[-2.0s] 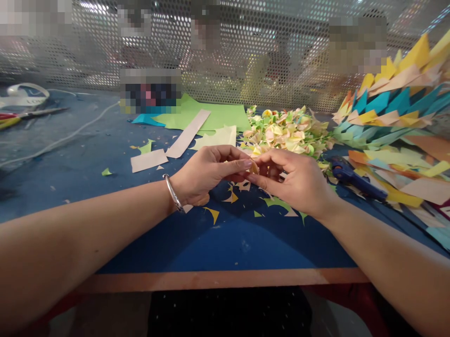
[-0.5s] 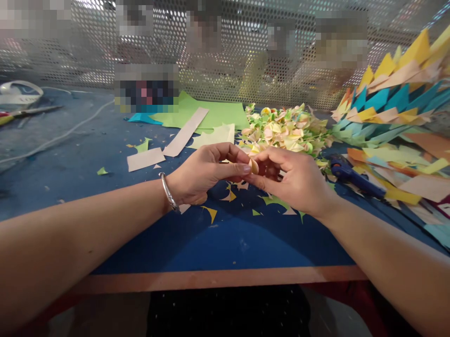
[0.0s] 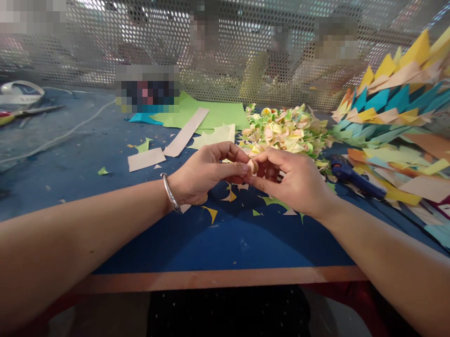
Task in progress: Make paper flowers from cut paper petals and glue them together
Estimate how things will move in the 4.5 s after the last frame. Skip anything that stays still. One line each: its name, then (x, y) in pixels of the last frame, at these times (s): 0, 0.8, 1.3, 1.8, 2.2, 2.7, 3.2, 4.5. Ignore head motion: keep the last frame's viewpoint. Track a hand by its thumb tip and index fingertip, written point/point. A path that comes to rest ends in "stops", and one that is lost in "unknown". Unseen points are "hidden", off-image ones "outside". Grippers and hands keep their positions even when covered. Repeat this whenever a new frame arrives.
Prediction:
left hand: (255, 167)/(246, 163) (254, 167)/(252, 162) (254, 166)/(250, 160) (262, 178)/(248, 178) (259, 176)/(247, 175) (257, 175)/(248, 174) (257, 178)/(249, 175) (244, 171)/(242, 168)
right hand: (242, 185)/(251, 177) (248, 174)/(248, 172) (254, 170)/(256, 174) (260, 166)/(261, 170) (260, 166)/(261, 171) (261, 166)/(261, 171) (262, 166)/(262, 171) (251, 173)/(253, 173)

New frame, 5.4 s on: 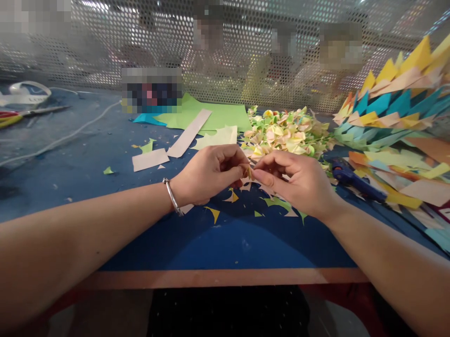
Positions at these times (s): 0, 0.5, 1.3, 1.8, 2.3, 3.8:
folded peach and yellow paper petals: (248, 172) (253, 173) (244, 164) (245, 167) (248, 168) (263, 170)
blue hot glue gun: (352, 177) (352, 177) (352, 177) (351, 173) (369, 167) hidden
left hand: (246, 172)/(246, 175) (257, 181)/(250, 179) (243, 165)/(239, 170) (247, 168)/(237, 172) (245, 167)/(242, 173) (261, 168)/(255, 172)
right hand: (251, 177)/(255, 178) (261, 173)/(266, 183) (317, 170)/(314, 169) (347, 185)/(350, 174) (364, 175)/(365, 182) unknown

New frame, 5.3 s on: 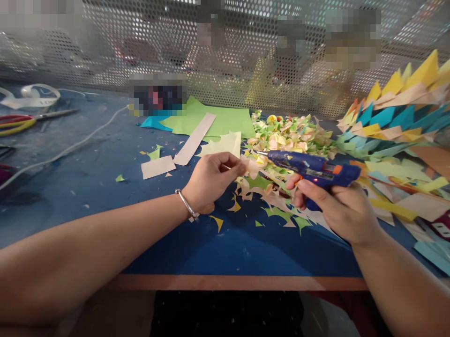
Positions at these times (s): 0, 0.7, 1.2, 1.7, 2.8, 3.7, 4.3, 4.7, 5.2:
folded peach and yellow paper petals: (250, 168) (248, 169) (248, 171) (248, 171) (250, 175) (249, 168) (254, 166) (258, 175) (234, 147)
blue hot glue gun: (313, 169) (300, 183) (298, 184) (297, 186) (300, 182) (341, 180) (346, 189) stops
left hand: (247, 168)/(242, 176) (246, 169)/(240, 178) (245, 171)/(241, 180) (245, 171)/(241, 180) (245, 175)/(242, 182) (244, 166)/(243, 178) (247, 169)/(246, 180) (258, 177)/(256, 182) (236, 151)/(230, 156)
right hand: (299, 185)/(291, 190) (288, 197)/(277, 194) (287, 198)/(281, 194) (286, 199)/(280, 195) (289, 196)/(289, 198) (342, 188)/(354, 184) (259, 178)/(264, 183) (262, 179)/(265, 188) (265, 179)/(267, 181)

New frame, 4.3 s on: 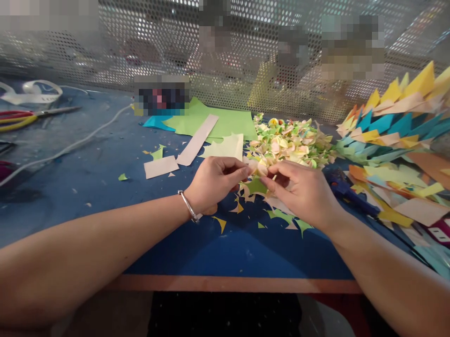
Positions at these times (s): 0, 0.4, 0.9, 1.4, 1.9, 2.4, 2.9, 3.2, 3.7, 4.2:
folded peach and yellow paper petals: (257, 168) (261, 176) (238, 148) (234, 148) (240, 158) (259, 199) (256, 216) (253, 216) (255, 213) (257, 191)
clump of green and pink paper scraps: (258, 187) (258, 187) (262, 184) (262, 183) (270, 172) (310, 133) (298, 148) stops
left hand: (251, 171)/(249, 181) (262, 179)/(260, 184) (240, 152)/(235, 157) (235, 154)/(227, 157) (241, 163)/(235, 166) (262, 206)/(255, 206) (259, 223)/(254, 226) (257, 217)/(248, 221) (260, 220)/(256, 213) (250, 194)/(249, 197)
right hand: (263, 179)/(268, 185) (266, 180)/(268, 190) (268, 181)/(269, 183) (272, 178)/(275, 175) (273, 175)/(266, 166) (301, 132)/(311, 120) (313, 125)/(318, 118) (277, 170)/(279, 171) (269, 184)/(270, 187) (261, 188)/(265, 190)

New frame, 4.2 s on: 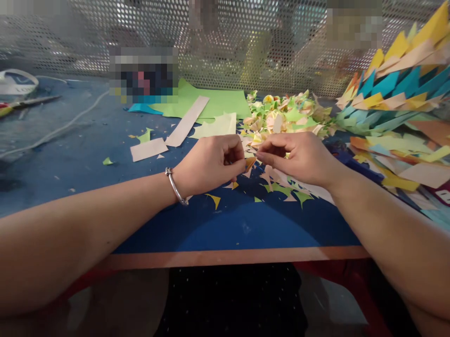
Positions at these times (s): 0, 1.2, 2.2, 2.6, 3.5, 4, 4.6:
folded peach and yellow paper petals: (250, 164) (247, 155) (243, 174) stops
dark red thread snips: (273, 162) (273, 162) (273, 162) (273, 162) (273, 162) (267, 158) (268, 141)
small pale pink paper rectangle: (186, 190) (186, 190) (186, 190) (186, 190) (189, 189) (210, 142) (235, 146)
left hand: (242, 166)/(241, 170) (245, 164)/(239, 165) (231, 159)/(234, 162) (206, 155)/(209, 157) (207, 179)/(200, 176) (214, 140)/(219, 130) (237, 137)/(238, 141)
right hand: (253, 159)/(259, 163) (248, 164)/(248, 162) (251, 170)/(253, 170) (258, 153)/(263, 160) (273, 147)/(277, 154) (274, 168)/(276, 168) (272, 150)/(275, 150)

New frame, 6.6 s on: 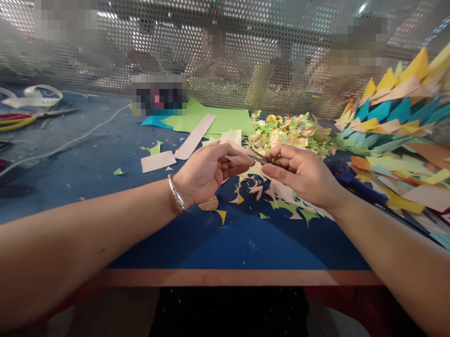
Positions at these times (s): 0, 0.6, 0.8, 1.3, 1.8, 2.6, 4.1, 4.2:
small pale pink paper rectangle: (240, 157) (242, 159) (243, 159) (246, 160) (247, 162) (249, 163) (252, 166) (253, 166)
left hand: (238, 153)/(241, 158) (238, 155)/(238, 158) (240, 155)/(242, 158) (243, 156)/(240, 160) (249, 157)/(241, 162) (254, 160)/(240, 159) (259, 166)/(247, 164) (257, 164)/(247, 163)

